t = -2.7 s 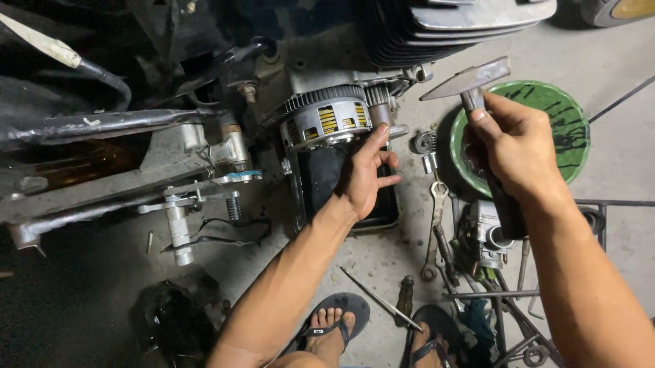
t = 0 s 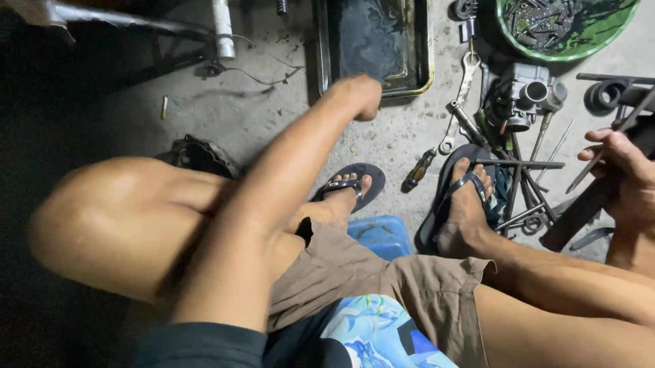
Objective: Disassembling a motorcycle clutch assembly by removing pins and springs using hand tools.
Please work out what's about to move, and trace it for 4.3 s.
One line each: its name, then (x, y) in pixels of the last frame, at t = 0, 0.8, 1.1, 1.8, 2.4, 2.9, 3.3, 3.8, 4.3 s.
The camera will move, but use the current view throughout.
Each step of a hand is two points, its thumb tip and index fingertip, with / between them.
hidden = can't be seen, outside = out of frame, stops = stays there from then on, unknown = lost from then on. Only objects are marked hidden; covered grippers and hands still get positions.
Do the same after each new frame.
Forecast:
hammer with dark handle: hidden (563, 162) (564, 167) (560, 165) (544, 159) (546, 164) (546, 165) (552, 161) (553, 159)
long thin steel rod: hidden (559, 125) (560, 125) (548, 126) (525, 127) (526, 133) (525, 138) (532, 131) (532, 130)
short screwdriver with dark amber handle: (419, 171) (419, 171) (419, 171) (407, 153) (408, 154) (408, 154) (415, 138) (448, 113) (448, 113)
left hand: (362, 115)/(366, 113) (428, 193)/(428, 164) (431, 196)/(429, 161) (407, 179)/(374, 137) (402, 177)/(368, 149) (403, 175)/(368, 143) (421, 176)/(403, 129) (383, 90)/(347, 84) (420, 88)/(394, 75)

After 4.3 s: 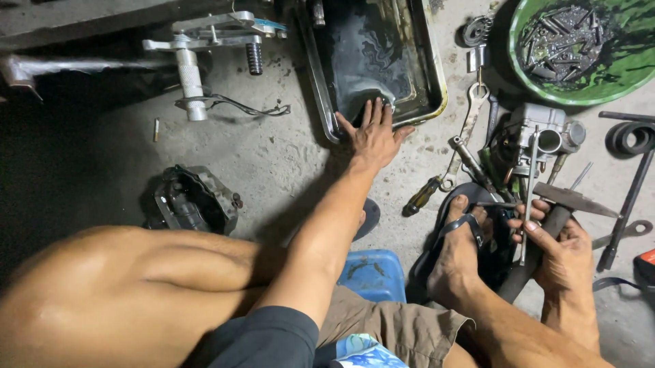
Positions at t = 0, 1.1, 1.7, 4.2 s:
hammer with dark handle: (553, 224) (559, 231) (564, 229) (622, 254)
long thin steel rod: (529, 196) (536, 203) (540, 199) (604, 248)
rectangular metal oil tray: (370, 61) (332, 55) (323, 61) (323, 61)
short screwdriver with dark amber handle: (422, 196) (422, 196) (422, 196) (380, 207)
left hand: (414, 127)/(388, 105) (331, 107)/(322, 82) (444, 215)/(427, 193) (385, 225)/(392, 210)
right hand: (525, 226)/(532, 208) (530, 231)/(537, 213) (535, 226)/(543, 208) (599, 264)/(614, 243)

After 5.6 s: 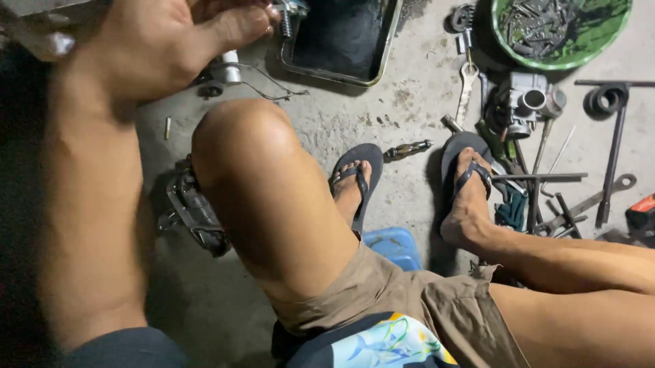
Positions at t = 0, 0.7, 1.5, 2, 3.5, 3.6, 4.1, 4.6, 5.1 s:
hammer with dark handle: hidden (477, 137) (499, 133) (496, 130) (495, 122) (496, 122) (496, 120) (478, 113) (456, 119)
long thin steel rod: hidden (458, 128) (486, 124) (483, 120) (484, 112) (485, 112) (485, 112) (462, 102) (439, 103)
rectangular metal oil tray: (338, 36) (349, 44) (361, 47) (360, 48) (362, 51) (363, 52) (363, 51) (385, 44) (385, 40)
right hand: (375, 193)/(321, 170) (461, 149)/(462, 147) (472, 141)/(473, 137) (470, 137)/(471, 128) (466, 130)/(474, 133) (467, 128)/(474, 117) (470, 128)/(474, 116) (461, 121)/(465, 121) (444, 125)/(453, 129)

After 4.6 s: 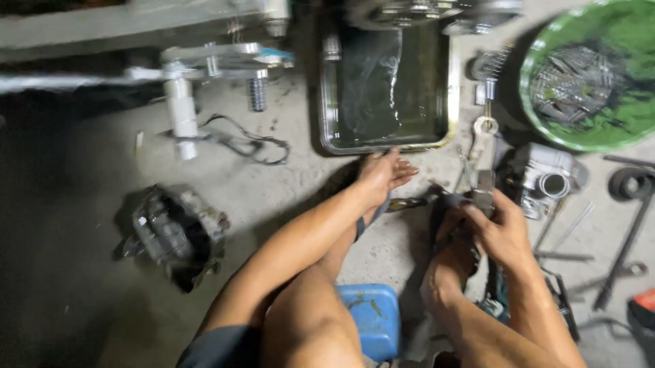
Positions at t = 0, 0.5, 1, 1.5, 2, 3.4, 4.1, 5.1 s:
hammer with dark handle: (485, 200) (458, 200) (445, 196) (436, 202) (463, 210) (489, 250) (498, 224) (549, 204)
long thin steel rod: (469, 182) (441, 176) (429, 170) (409, 183) (421, 195) (446, 228) (456, 183) outside
rectangular metal oil tray: (389, 87) (400, 82) (413, 88) (404, 94) stops
left hand: (396, 148)/(403, 161) (380, 161)/(385, 143) (392, 176)/(392, 156) (385, 151)/(386, 149) (393, 169)/(398, 162) (379, 137)/(380, 131) (419, 153)/(418, 155) outside
right hand: (464, 206)/(468, 205) (443, 207)/(454, 208) (436, 205)/(441, 202) (431, 217)/(434, 201) (440, 223)/(456, 220) (468, 260)/(476, 250) (477, 221)/(486, 217) (531, 192)/(543, 195)

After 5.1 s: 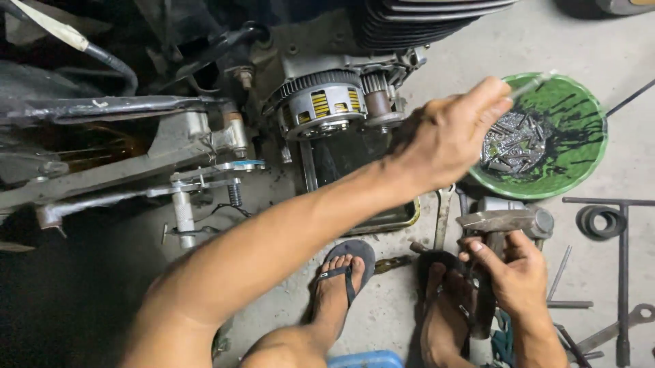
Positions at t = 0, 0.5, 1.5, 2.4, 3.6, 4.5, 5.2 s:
hammer with dark handle: (491, 250) (562, 242) (545, 211) hidden outside (625, 1) outside
long thin steel rod: (507, 99) (487, 69) (426, 98) (411, 105) (413, 112) hidden hidden
left hand: (505, 109)/(499, 116) (526, 56)/(527, 36) (492, 58)/(496, 29) (467, 58)/(475, 47) (462, 78)/(482, 37) (462, 61)/(475, 29) (462, 63)/(472, 42)
right hand: (474, 241)/(485, 243) (551, 219)/(561, 214) (533, 195)/(546, 191) unknown

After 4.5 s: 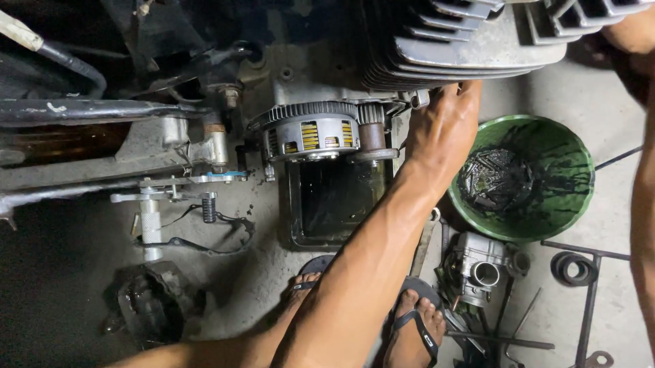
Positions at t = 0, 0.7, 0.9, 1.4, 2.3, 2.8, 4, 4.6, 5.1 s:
hammer with dark handle: (624, 61) (629, 50) (616, 60) (622, 51) (631, 46) (608, 41) hidden (618, 51) (640, 33)
left hand: (459, 102)/(476, 73) (459, 104)/(471, 85) (459, 111)/(474, 82) (452, 106)/(465, 85) (456, 102)/(468, 81) (454, 98)/(467, 73) (458, 104)/(467, 78) (459, 100)/(469, 75) (458, 99)/(467, 94)

